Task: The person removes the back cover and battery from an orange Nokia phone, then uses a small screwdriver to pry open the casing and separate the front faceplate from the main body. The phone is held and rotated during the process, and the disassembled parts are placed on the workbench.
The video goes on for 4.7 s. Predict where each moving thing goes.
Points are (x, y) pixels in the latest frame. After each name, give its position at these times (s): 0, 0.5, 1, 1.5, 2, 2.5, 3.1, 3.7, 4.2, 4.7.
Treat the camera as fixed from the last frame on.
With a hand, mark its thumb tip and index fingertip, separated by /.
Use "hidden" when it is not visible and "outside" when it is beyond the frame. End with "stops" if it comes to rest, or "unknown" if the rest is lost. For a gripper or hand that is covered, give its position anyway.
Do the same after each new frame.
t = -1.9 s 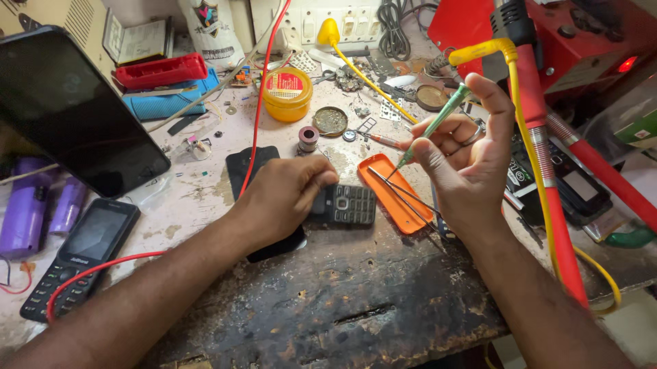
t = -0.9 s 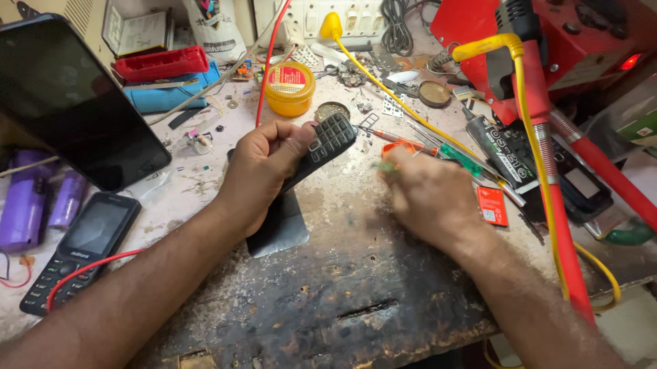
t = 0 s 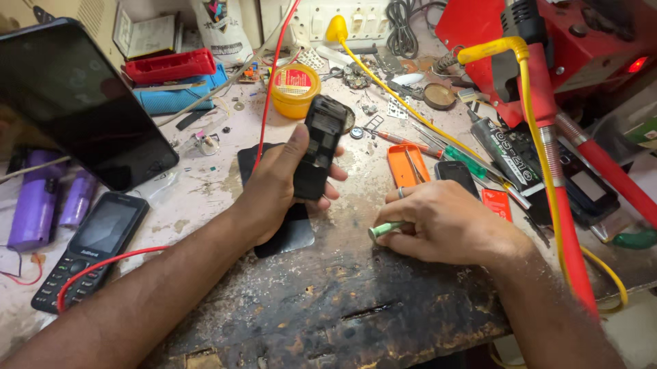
black keypad phone body without back cover: (318, 148) (307, 142) (321, 156) (335, 182) (334, 188) (331, 185) (334, 188) (341, 170) (357, 184) (357, 190)
small green screwdriver: (389, 229) (385, 233) (414, 171) (378, 215) (358, 239) (350, 240) (356, 228) (432, 150) (436, 124) (416, 144)
left hand: (296, 127)/(337, 152) (283, 121)/(326, 140) (301, 146)/(337, 153) (318, 152)/(350, 172) (317, 141)/(352, 187) (322, 134)/(349, 187) (334, 152)/(348, 193) (333, 164)/(355, 148) (358, 198)/(365, 203) (356, 198)/(366, 200)
right hand: (389, 243)/(382, 233) (388, 246)/(371, 234) (413, 182)/(419, 169) (381, 198)/(356, 179) (361, 206)/(354, 185) (362, 205)/(349, 182) (359, 200)/(358, 181) (420, 156)/(417, 141) (418, 144)/(474, 74) (392, 159)/(448, 128)

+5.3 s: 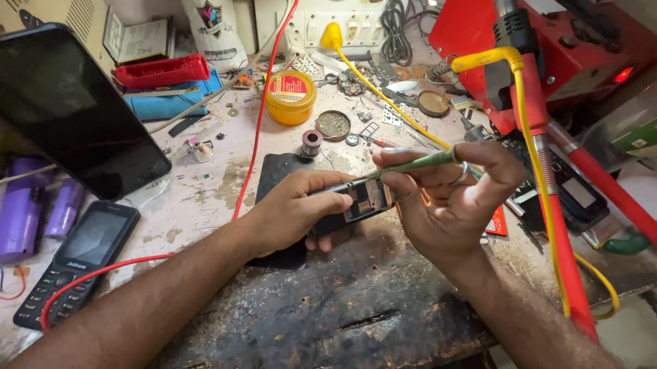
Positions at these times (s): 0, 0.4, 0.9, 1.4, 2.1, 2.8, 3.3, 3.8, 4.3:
black keypad phone body without back cover: (349, 204) (348, 203) (347, 204) (391, 161) (393, 158) (391, 160) (390, 162) (372, 119) (325, 168)
small green screwdriver: (414, 165) (411, 166) (399, 172) (479, 111) (463, 113) (471, 118) (462, 111) (442, 119) (448, 123)
left hand: (347, 201)/(368, 196) (347, 198)/(366, 193) (347, 202)/(367, 194) (399, 173)/(406, 148) (397, 167)/(410, 144) (393, 172)/(406, 148) (400, 170)/(415, 145) (381, 122)/(361, 120) (339, 130)/(341, 147)
right hand: (389, 173)/(451, 155) (386, 176)/(448, 151) (383, 189)/(432, 161) (439, 132)/(527, 87) (429, 135)/(504, 90) (429, 131)/(515, 83) (426, 133)/(503, 76) (417, 138)/(426, 118) (418, 137)/(437, 130)

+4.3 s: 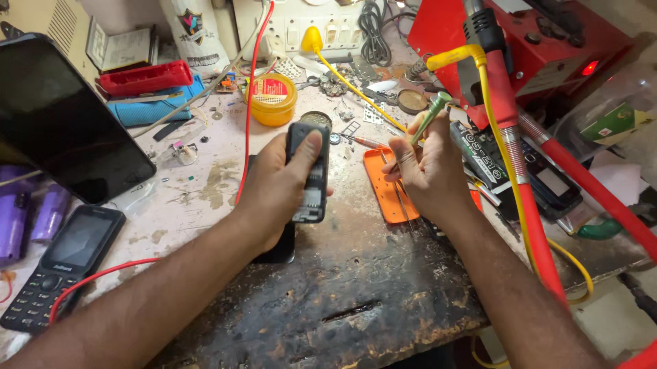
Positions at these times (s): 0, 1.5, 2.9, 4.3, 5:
black keypad phone body without back cover: (307, 172) (313, 214) (306, 219) stops
small green screwdriver: (424, 125) (364, 167) (357, 170) (364, 174) (367, 169)
left hand: (318, 135)/(323, 152) (347, 223)/(337, 197) (337, 226)/(339, 195) (338, 230)/(335, 197) (340, 225)/(339, 198)
right hand: (396, 139)/(414, 131) (349, 186)/(380, 149) (360, 187)/(377, 138) (360, 186)/(381, 143) (360, 184)/(391, 133)

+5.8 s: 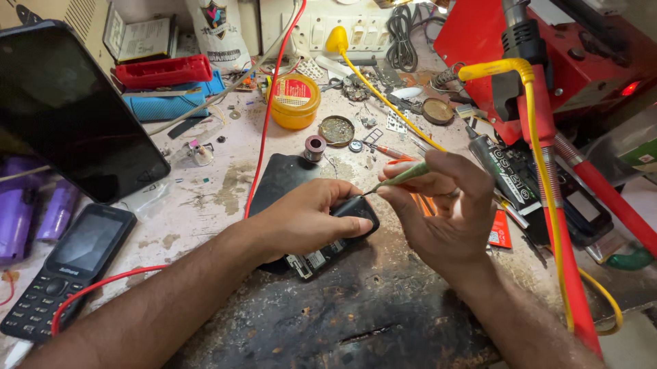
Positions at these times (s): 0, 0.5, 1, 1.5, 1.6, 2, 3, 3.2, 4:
small green screwdriver: (399, 178) (394, 187) (387, 185) (391, 185) (375, 192) (387, 184) (395, 181) stops
left hand: (368, 227)/(369, 223) (368, 234)/(368, 223) (368, 235)/(371, 223) (368, 236)/(373, 223) (368, 234)/(374, 223) (370, 235)/(375, 226) (371, 237)/(376, 227) (371, 236)/(382, 224) (372, 237)/(375, 227)
right hand: (388, 189)/(437, 154) (371, 199)/(429, 168) (379, 197)/(419, 167) (369, 200)/(407, 175) (372, 203)/(398, 178) (386, 200)/(412, 164) (394, 187)/(416, 152) (392, 186)/(423, 147) (393, 196)/(424, 154)

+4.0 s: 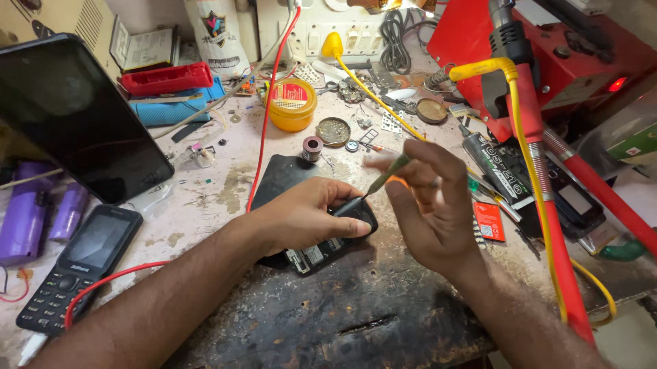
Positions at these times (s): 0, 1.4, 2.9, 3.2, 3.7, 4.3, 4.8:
black keypad phone body without back cover: (331, 236) (391, 178) (369, 193) (367, 194) (365, 197) stops
small green screwdriver: (386, 174) (485, 131) (469, 140) (447, 147) (429, 149) (424, 147) (432, 148)
left hand: (365, 232)/(368, 223) (378, 174)/(385, 160) (389, 175)/(405, 165) (387, 178)/(403, 165) (388, 182)/(405, 171) stops
right hand: (383, 192)/(410, 150) (449, 140)/(518, 107) (450, 146)/(513, 128) (430, 157)/(485, 140) (411, 160)/(460, 135) (412, 157)/(448, 124) (410, 161)/(457, 127)

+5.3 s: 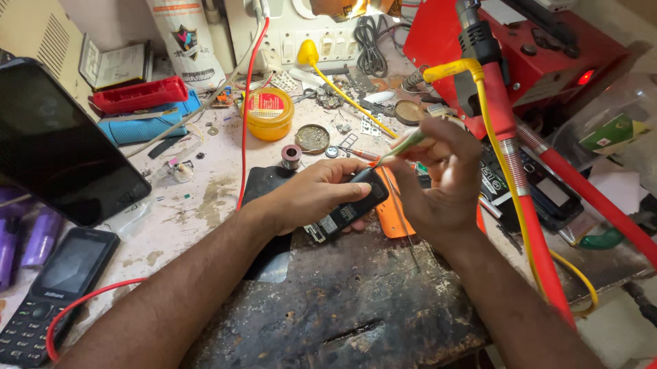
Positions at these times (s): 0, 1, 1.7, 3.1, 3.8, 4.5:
black keypad phone body without back cover: (346, 206) (362, 174) (344, 161) (353, 156) (341, 174) (339, 174)
small green screwdriver: (402, 147) (452, 137) (406, 152) (402, 156) stops
left hand: (370, 189)/(383, 184) (377, 188)/(379, 145) (343, 142)/(339, 114) (367, 172)/(328, 114) (355, 213)/(315, 136) (352, 211)/(314, 135)
right hand: (387, 162)/(432, 121) (418, 146)/(435, 117) (399, 157)/(402, 143) (380, 193)/(374, 156) (361, 213)/(381, 183) (358, 215)/(375, 194)

